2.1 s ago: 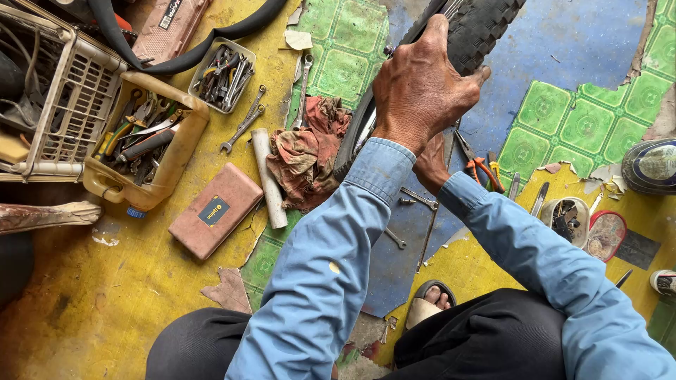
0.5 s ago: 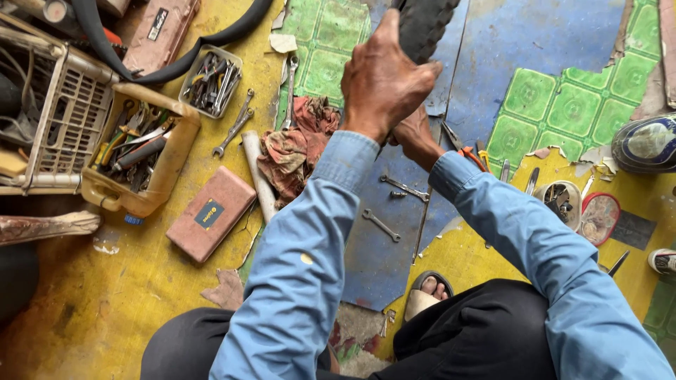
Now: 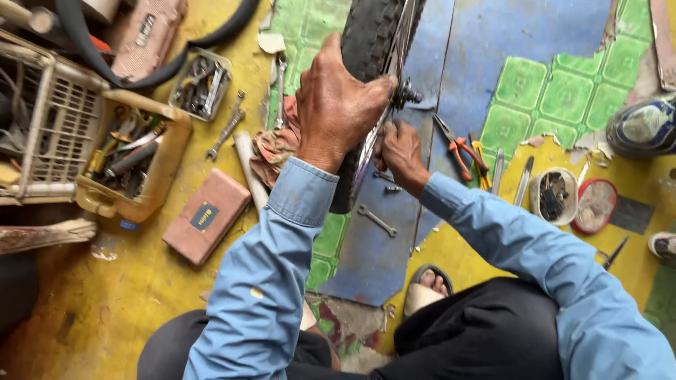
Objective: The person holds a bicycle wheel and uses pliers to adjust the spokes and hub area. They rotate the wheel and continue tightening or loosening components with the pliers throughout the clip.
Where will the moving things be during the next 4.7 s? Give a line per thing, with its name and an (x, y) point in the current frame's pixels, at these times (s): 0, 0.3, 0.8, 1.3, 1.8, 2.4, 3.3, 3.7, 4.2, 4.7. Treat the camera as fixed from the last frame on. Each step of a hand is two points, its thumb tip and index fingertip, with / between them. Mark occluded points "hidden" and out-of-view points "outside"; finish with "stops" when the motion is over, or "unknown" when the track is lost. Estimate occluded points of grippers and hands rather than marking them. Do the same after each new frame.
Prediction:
bicycle wheel with knobby black tire: (375, 74) (377, 77) (375, 85) (373, 90) (383, 81) (415, 93) (398, 95) (388, 96) (386, 98) (383, 101)
small flat metal wrench: (394, 116) (400, 114) (413, 111) (426, 108) (427, 85) (426, 95) (424, 111) stops
left hand: (387, 76)/(352, 49) (397, 82)/(353, 52) (396, 86)/(357, 63) (385, 98)/(355, 79) (410, 73)/(347, 20) (418, 119)/(390, 86) (407, 115)/(376, 81) (402, 109)/(369, 80) (401, 105)/(365, 76) (393, 107)/(359, 74)
right hand: (381, 110)/(374, 123) (390, 111)/(384, 125) (387, 111)/(382, 127) (431, 101)/(435, 106) (446, 83)/(441, 88) (448, 107)/(446, 109) (443, 119)/(437, 114) (439, 120)/(433, 113) (435, 119)/(431, 117) (434, 121)/(428, 120)

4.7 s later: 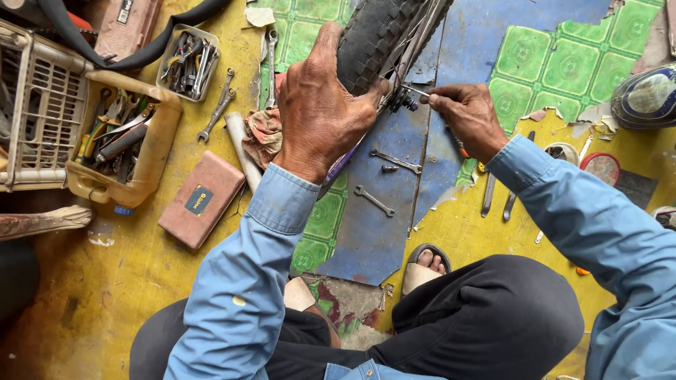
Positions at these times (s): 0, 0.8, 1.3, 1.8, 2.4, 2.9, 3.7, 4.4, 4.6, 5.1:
bicycle wheel with knobby black tire: (375, 74) (376, 71) (369, 76) (380, 76) (406, 88) (389, 78) (373, 79) (368, 80) (367, 78) (391, 78)
small flat metal wrench: (418, 92) (415, 87) (407, 94) (421, 83) (422, 85) (423, 87) (412, 99) (408, 106) (412, 102) (424, 84)
left hand: (386, 80)/(350, 45) (388, 82)/(351, 43) (382, 80)/(341, 47) (390, 93)/(357, 60) (419, 114)/(382, 78) (402, 103)/(369, 66) (391, 93)/(352, 62) (384, 93)/(347, 57) (383, 91)/(344, 59) (406, 102)/(372, 64)
right hand: (431, 97)/(426, 96) (431, 93)/(440, 103) (412, 93)/(415, 103) (437, 84)/(441, 92) (454, 89)/(462, 100) (433, 100)/(438, 105) (421, 104)/(427, 107) (410, 110)/(406, 123) (420, 103)/(417, 113) (438, 87)/(444, 89)

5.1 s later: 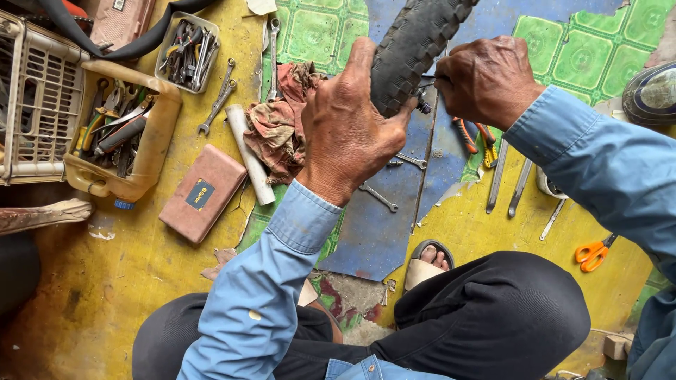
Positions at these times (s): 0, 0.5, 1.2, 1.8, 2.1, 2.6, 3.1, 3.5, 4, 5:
bicycle wheel with knobby black tire: (399, 72) (409, 74) (383, 66) (390, 70) (393, 68) (390, 69) (388, 67) (385, 67) (385, 69) (379, 68)
small flat metal wrench: (431, 77) (425, 83) (418, 90) (423, 76) (425, 76) (425, 78) (423, 81) (422, 79) (423, 86) (424, 85)
left hand: (414, 97)/(379, 57) (422, 100)/(387, 59) (399, 76)/(360, 32) (404, 84)/(372, 49) (409, 87)/(374, 49) (409, 84)/(374, 42) (404, 81)/(374, 42) (403, 73)/(372, 36) (401, 79)/(367, 39) (397, 76)/(359, 34)
right hand: (446, 80)/(452, 82) (445, 81)/(457, 82) (427, 93)/(433, 93) (445, 77)/(454, 81) (441, 76)/(451, 77) (442, 82)/(453, 94) (435, 91)/(443, 95) (441, 85)/(448, 96) (433, 88)/(437, 97) (441, 85)/(442, 87)

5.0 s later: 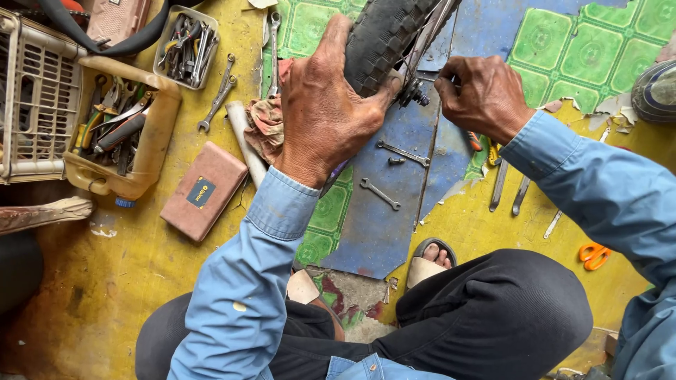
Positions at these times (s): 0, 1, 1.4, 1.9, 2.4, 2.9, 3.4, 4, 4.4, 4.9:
left hand: (400, 74)/(362, 30) (404, 73)/(369, 34) (403, 74)/(369, 32) (403, 75)/(368, 32) (392, 78)/(354, 30) (395, 78)/(359, 28) (397, 77)/(361, 28) (405, 74)/(371, 15) (411, 79)/(380, 27) (411, 76)/(383, 16)
right hand: (445, 81)/(446, 82) (439, 80)/(447, 91) (442, 89)/(449, 95) (437, 78)/(439, 85) (436, 80)/(442, 85) (435, 82)/(442, 91) (432, 84)/(438, 94) (427, 95)/(432, 101) (437, 89)/(445, 92) (433, 90)/(440, 93)

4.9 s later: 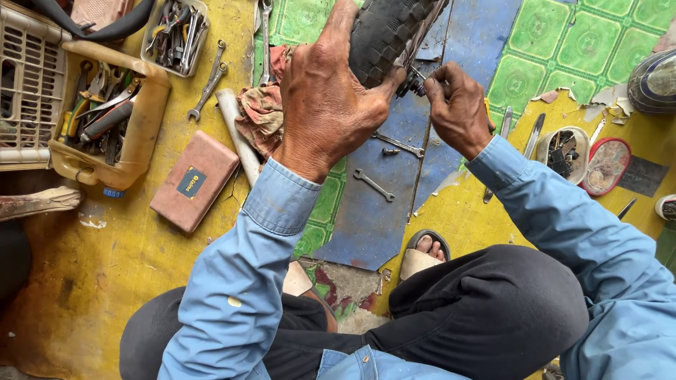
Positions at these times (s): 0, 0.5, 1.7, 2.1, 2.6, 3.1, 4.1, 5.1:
left hand: (404, 61)/outside (399, 61)/outside (407, 65)/outside (404, 71)/(375, 2) (408, 72)/(377, 3) (408, 72)/(377, 5) (401, 64)/(371, 3) (408, 74)/(359, 23)
right hand: (428, 80)/(435, 83) (442, 73)/(447, 78) (437, 72)/(450, 76) (441, 80)/(450, 78) (442, 85)/(447, 77) (434, 80)/(448, 85) (429, 76)/(437, 78) (417, 72)/(415, 80)

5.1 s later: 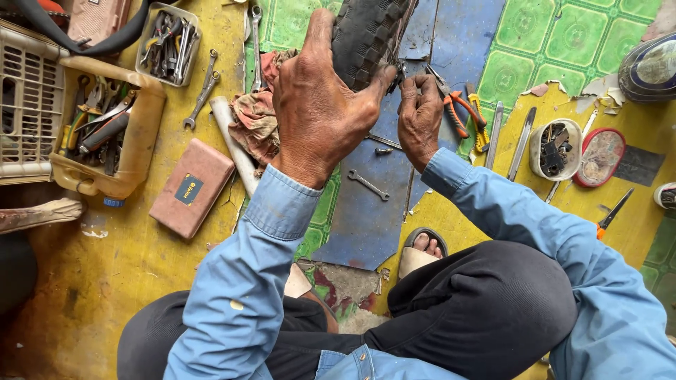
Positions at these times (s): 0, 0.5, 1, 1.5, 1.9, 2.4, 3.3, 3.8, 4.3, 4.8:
bicycle wheel with knobby black tire: (365, 58) (354, 69) (372, 69) (387, 41) (392, 45) (383, 43) (390, 34) (394, 36) (397, 36) (405, 38)
small flat metal wrench: (404, 76) hidden hidden hidden hidden hidden (429, 71) hidden hidden hidden
left hand: (391, 73)/(341, 25) (567, 320)/(595, 273) (553, 322)/(568, 248) (411, 34)/outside (410, 35)/(373, 0) (404, 33)/outside (414, 36)/outside (417, 42)/outside (415, 35)/outside (419, 35)/outside
right hand: (406, 71)/(405, 80) (408, 73)/(408, 86) (418, 73)/(417, 79) (408, 70)/(408, 85) (410, 75)/(408, 86) (410, 83)/(418, 79) (422, 87)/(420, 78) (417, 73)/(423, 79) (422, 91)/(435, 94) (423, 96)/(435, 96)

